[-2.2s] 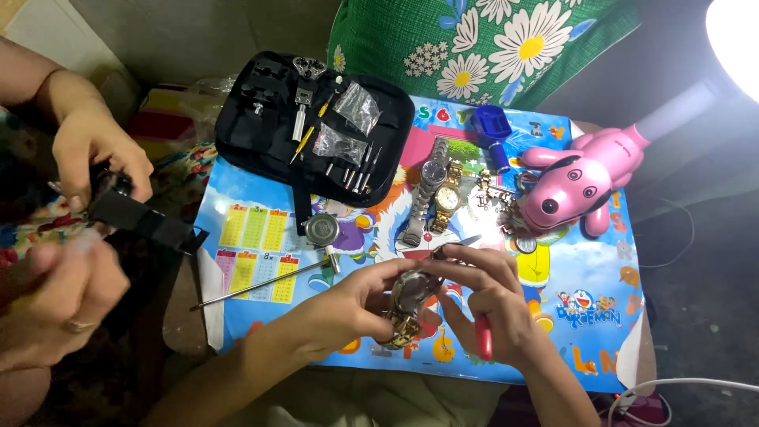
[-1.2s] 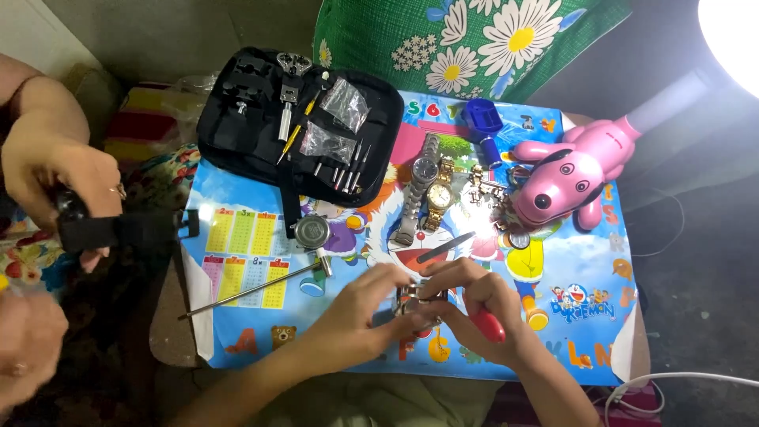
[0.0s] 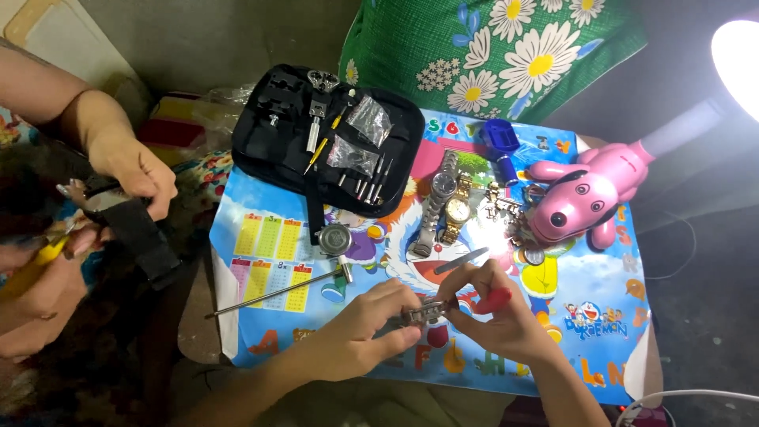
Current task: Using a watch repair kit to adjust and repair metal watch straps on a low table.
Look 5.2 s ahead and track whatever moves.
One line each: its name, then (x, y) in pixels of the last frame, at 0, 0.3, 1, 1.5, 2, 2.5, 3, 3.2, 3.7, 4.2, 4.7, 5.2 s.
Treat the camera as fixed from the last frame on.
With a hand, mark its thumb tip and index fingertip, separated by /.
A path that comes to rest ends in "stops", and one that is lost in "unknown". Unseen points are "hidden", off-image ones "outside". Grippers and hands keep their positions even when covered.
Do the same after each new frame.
gold watch with gold dial: (423, 314) (443, 310) (436, 305) (437, 294) (399, 264) (410, 210) (428, 160) (428, 163) (428, 172) stops
silver metal-band watch: (442, 185) (442, 185) (442, 185) (435, 183) (422, 178) (533, 244) (537, 278) (501, 255) (462, 244) (471, 234) (462, 238) (455, 249)
red-handled tool: (491, 302) (516, 297) (440, 252) (412, 237) (460, 191) (691, 285) (645, 306) (599, 279) (561, 219) (553, 242) (526, 249) (505, 272)
left hand: (414, 334)/(414, 328) (443, 326)/(435, 321) (406, 335)/(419, 275) (415, 309)/(421, 287) (380, 251)/(411, 251) (419, 232)/(428, 190) (424, 186)/(440, 156) (428, 178)/(444, 147) (475, 232)/(488, 247) (465, 251)/(479, 255) (460, 267)/(464, 275) (460, 265)/(449, 282)
right hand: (448, 314)/(474, 295) (461, 306)/(505, 292) (449, 250)/(438, 221) (436, 260)/(412, 226) (440, 190)/(450, 186) (604, 244)/(658, 253) (591, 285)/(623, 292) (535, 260)/(584, 261) (507, 213)/(538, 218) (485, 231)/(542, 223) (468, 252)/(514, 240) (468, 249)/(486, 237)

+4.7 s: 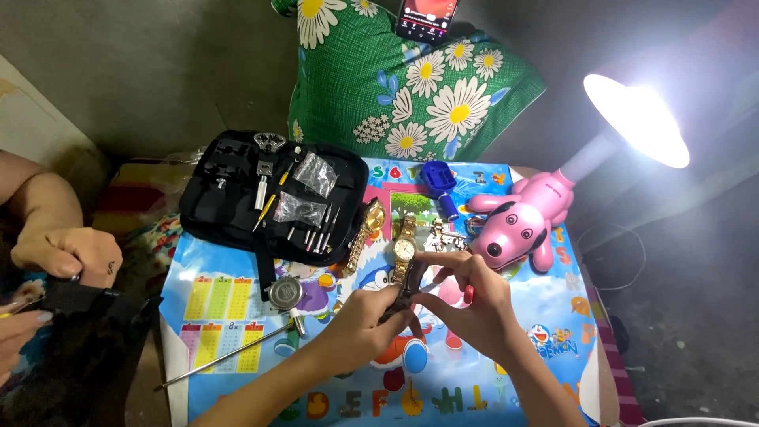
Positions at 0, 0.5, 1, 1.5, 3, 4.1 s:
silver metal-band watch: (409, 288) (403, 300) (401, 288) (373, 310) (482, 314) (375, 287)
red-handled tool: (470, 293) (453, 318) (438, 327) (451, 277) hidden (425, 287)
left hand: (410, 317)/(416, 323) (409, 315)/(401, 332) (408, 305)/(399, 326) (382, 287)/(391, 255) outside (381, 273)/(394, 260)
right hand: (418, 300)/(456, 286) (419, 296)/(431, 285) (415, 290)/(438, 307) (425, 276)/(441, 297) (474, 313)/(480, 308) (405, 289)/(401, 297)

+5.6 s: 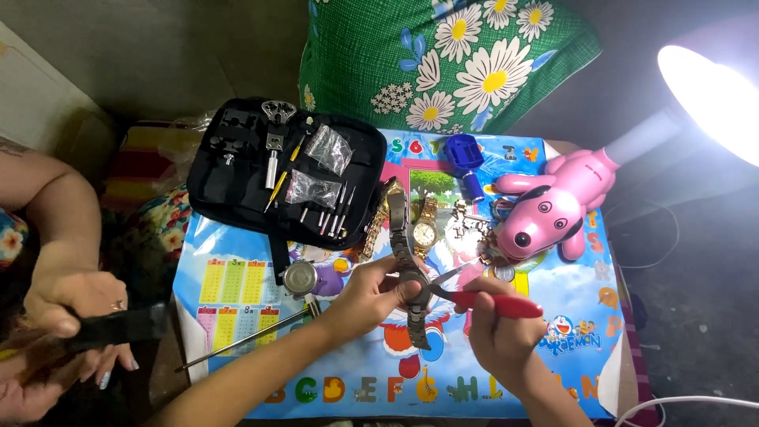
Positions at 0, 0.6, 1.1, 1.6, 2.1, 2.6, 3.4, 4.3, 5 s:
silver metal-band watch: (412, 287) (408, 283) (407, 289) (396, 276) (401, 286) (421, 304) (434, 304) (428, 298) (428, 306)
red-handled tool: (492, 304) (470, 299) (472, 279) (462, 313) (494, 294) (540, 290) (523, 257) (480, 296) (478, 328)
left hand: (419, 289)/(425, 276) (416, 292)/(422, 275) (402, 278)/(416, 274) (395, 270)/(408, 264) (399, 274)/(405, 263) (420, 339)/(433, 287) (425, 329)/(431, 298) (416, 307)/(418, 301) (409, 306)/(423, 293)
right hand: (480, 291)/(472, 283) (454, 286)/(451, 285) (468, 270)/(453, 270) (444, 301)/(431, 304) (476, 275)/(473, 267) (524, 276)/(527, 257) (495, 241)/(494, 240) (446, 306)/(458, 303) (449, 323)/(438, 315)

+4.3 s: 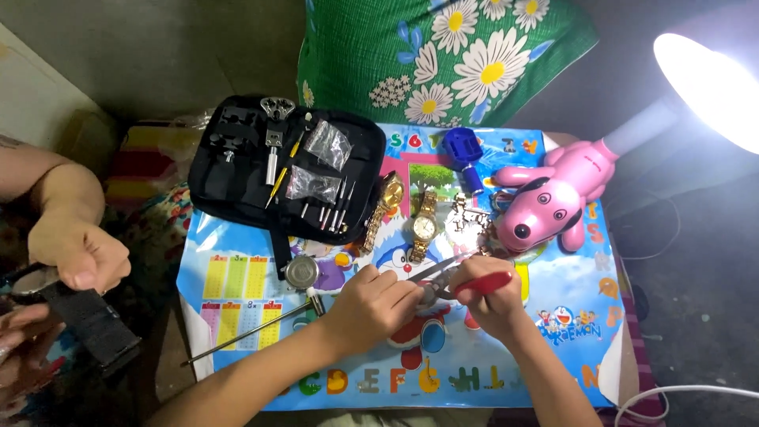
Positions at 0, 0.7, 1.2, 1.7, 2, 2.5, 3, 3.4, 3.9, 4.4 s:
silver metal-band watch: (427, 288) (427, 296) (426, 294) (425, 289) (421, 289) (423, 292) (426, 293) (430, 302) (433, 327) (413, 279)
red-handled tool: (478, 285) (477, 316) (478, 313) (477, 316) (474, 319) (485, 293) (489, 274) (508, 251) (489, 267) (524, 253)
left hand: (415, 297)/(417, 291) (409, 297)/(423, 283) (409, 298)/(423, 284) (414, 294)/(413, 285) (417, 293)/(409, 287) (416, 292)/(406, 291) (413, 304)/(412, 290) (419, 311)/(411, 304) (420, 327)/(408, 327) (410, 288)/(401, 265)
right hand: (445, 294)/(457, 292) (448, 313)/(438, 305) (449, 306)/(439, 302) (452, 307)/(441, 302) (453, 308)/(438, 301) (453, 293)/(445, 288) (464, 281)/(450, 272) (502, 264)/(486, 274) (492, 286)/(463, 278) (507, 269)/(497, 271)

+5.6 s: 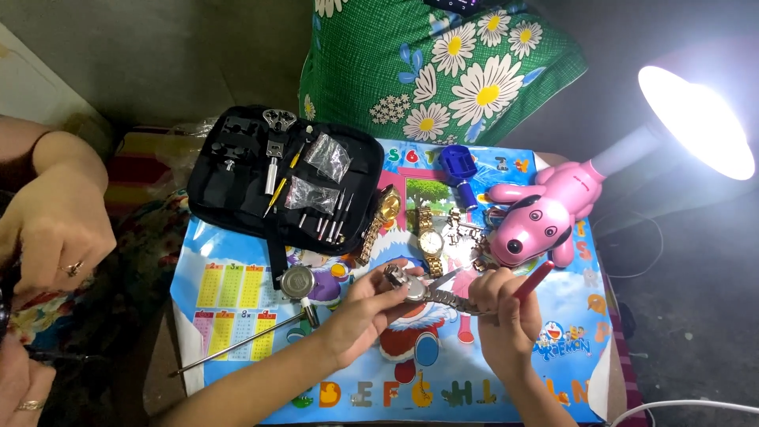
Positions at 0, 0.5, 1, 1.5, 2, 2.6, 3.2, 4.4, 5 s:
silver metal-band watch: (414, 289) (412, 314) (424, 306) (431, 308) (424, 333) (405, 323) (415, 289) (416, 298) (412, 299)
red-handled tool: (529, 283) (524, 288) (550, 285) (568, 287) (513, 259) (518, 250) (537, 263) (489, 316) (460, 315)
left hand: (401, 291)/(407, 266) (411, 334)/(421, 297) (409, 320)/(414, 310) (390, 322)/(420, 292) (418, 352)/(429, 352) (401, 318)/(432, 307) (358, 262)/(417, 278) (401, 294)/(421, 292) (403, 296)/(410, 312)
right hand: (509, 298)/(499, 305) (506, 305)/(495, 313) (533, 301)/(518, 309) (556, 301)/(529, 306) (511, 279)/(489, 293) (505, 267)/(496, 277) (520, 276)/(510, 274) (457, 321)/(457, 313) (433, 312)/(432, 309)

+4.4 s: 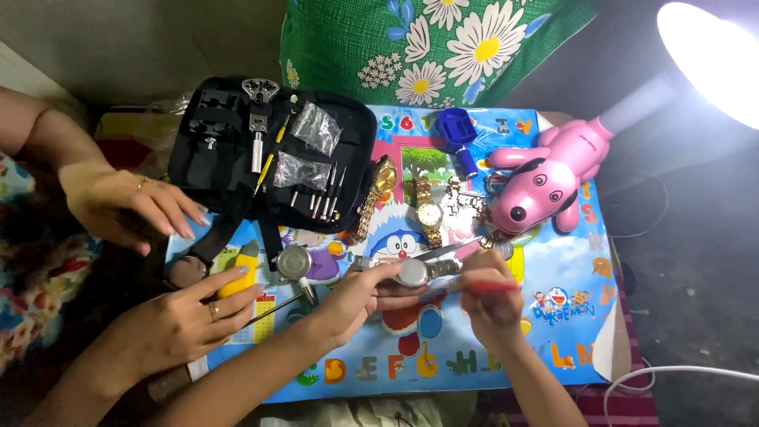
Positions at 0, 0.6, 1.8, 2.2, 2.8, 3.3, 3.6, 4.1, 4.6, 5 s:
silver metal-band watch: (412, 273) (408, 274) (347, 260) (403, 264) (396, 262) (397, 270) (396, 266) (396, 268) (413, 282) (411, 278)
red-handled tool: (486, 286) (457, 286) (462, 326) (327, 325) (163, 324) (163, 324) (163, 324) hidden hidden hidden
left hand: (396, 269)/(416, 266) (398, 271)/(406, 287) (472, 310)/(494, 295) (385, 259)/(394, 275) (339, 352)/(355, 348) (385, 256)/(396, 288) (384, 257)/(394, 283) (390, 270)/(399, 286) (405, 284)/(411, 280) (402, 281)/(410, 276)
right hand: (454, 293)/(454, 285) (430, 285)/(428, 283) (375, 313)/(378, 306) unknown

